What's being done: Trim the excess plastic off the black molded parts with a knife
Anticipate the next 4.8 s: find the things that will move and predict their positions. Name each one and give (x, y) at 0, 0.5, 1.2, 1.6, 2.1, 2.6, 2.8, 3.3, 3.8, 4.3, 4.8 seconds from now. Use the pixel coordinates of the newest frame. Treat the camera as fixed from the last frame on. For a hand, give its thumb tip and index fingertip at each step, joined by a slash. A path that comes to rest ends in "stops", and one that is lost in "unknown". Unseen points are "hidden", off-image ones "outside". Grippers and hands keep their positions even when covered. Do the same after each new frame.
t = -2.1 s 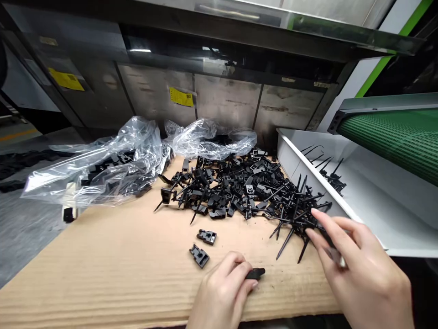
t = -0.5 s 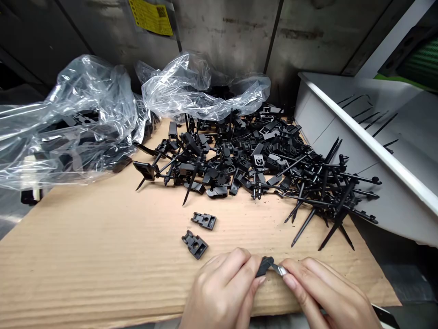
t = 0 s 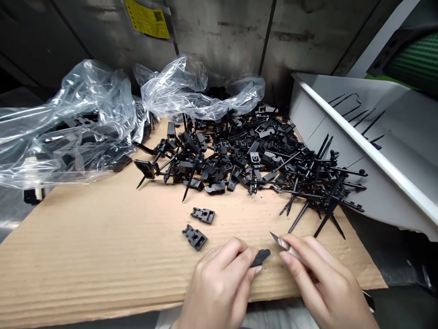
utility knife with white handle: (283, 243) (276, 252) (381, 305) (373, 292) (384, 300) (379, 294) (369, 287) (308, 264) (301, 272) (293, 281) (275, 271)
black molded plastic clip: (260, 258) (259, 259) (255, 255) (255, 255) (257, 256) (257, 257) (256, 256) (257, 258) (257, 260) (250, 259) (256, 261)
left hand: (250, 267)/(264, 260) (252, 265)/(265, 261) (245, 248)/(254, 258) (246, 249)/(254, 259) (246, 252)/(257, 260) (246, 250)/(256, 258) (245, 251)/(255, 259) (246, 257)/(256, 263) (263, 250)/(265, 236) (255, 261)/(259, 262) (255, 262)/(262, 270)
right hand: (286, 259)/(278, 242) (289, 262)/(272, 250) (287, 263)/(275, 252) (285, 264)/(272, 253) (299, 274)/(274, 262) (297, 276)/(275, 261) (301, 281)/(274, 259) (295, 278)/(285, 261) unknown

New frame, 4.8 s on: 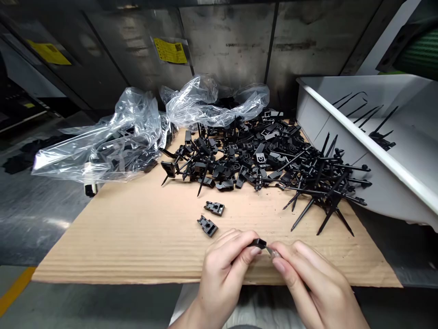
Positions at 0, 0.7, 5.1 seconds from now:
utility knife with white handle: (275, 255) (277, 274) hidden
black molded plastic clip: (258, 244) (260, 261) hidden
black molded plastic clip: (207, 226) (207, 226) (258, 255)
left hand: (257, 245)/(264, 252) (258, 250)/(264, 273) (259, 261)/(268, 253)
right hand: (281, 265)/(267, 251) (284, 281)/(271, 281) unknown

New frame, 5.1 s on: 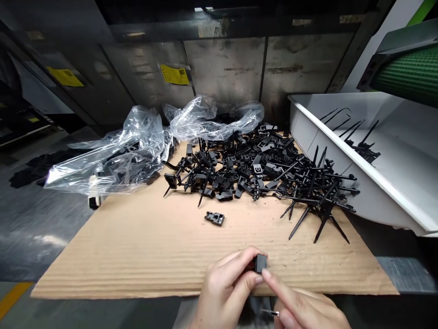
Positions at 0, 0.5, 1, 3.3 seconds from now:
black molded plastic clip: (259, 264) (258, 257) (258, 264) (269, 280)
left hand: (260, 270)/(268, 262) (259, 262)/(252, 239) (265, 270)/(271, 263) (261, 278)/(277, 277)

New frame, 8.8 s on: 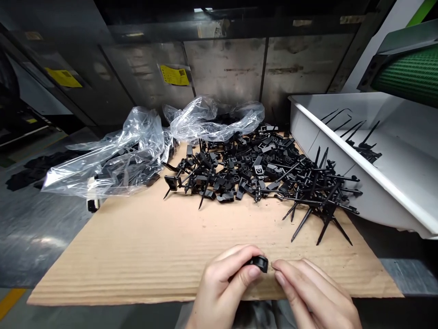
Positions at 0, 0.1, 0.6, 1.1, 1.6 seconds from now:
utility knife with white handle: (274, 267) (273, 266) (279, 267) (274, 268) (280, 305)
black molded plastic clip: (258, 263) (258, 264) (259, 265) (259, 266) (262, 274)
left hand: (258, 266)/(269, 264) (259, 267)/(269, 265) (259, 269)/(270, 265) (258, 268)/(272, 262) (258, 275)/(276, 272)
right hand: (283, 281)/(271, 270) (282, 280)/(271, 269) (286, 282)/(275, 267) (281, 283)/(267, 265) (275, 283)/(270, 302)

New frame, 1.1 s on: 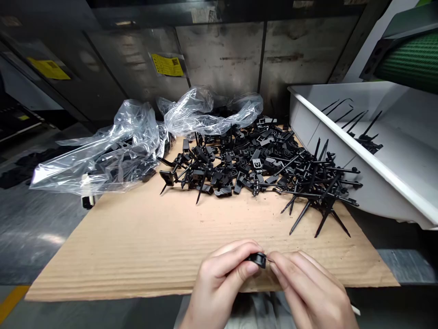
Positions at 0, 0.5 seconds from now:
utility knife with white handle: (271, 261) (277, 297)
left hand: (256, 262)/(269, 256) (256, 269)/(273, 266)
right hand: (278, 276)/(265, 259) (272, 276)/(267, 294)

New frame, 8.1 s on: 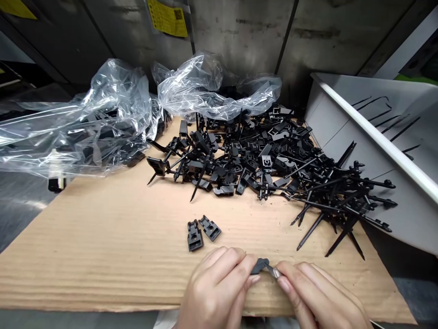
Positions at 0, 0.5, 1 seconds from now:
utility knife with white handle: hidden (271, 257) (271, 242)

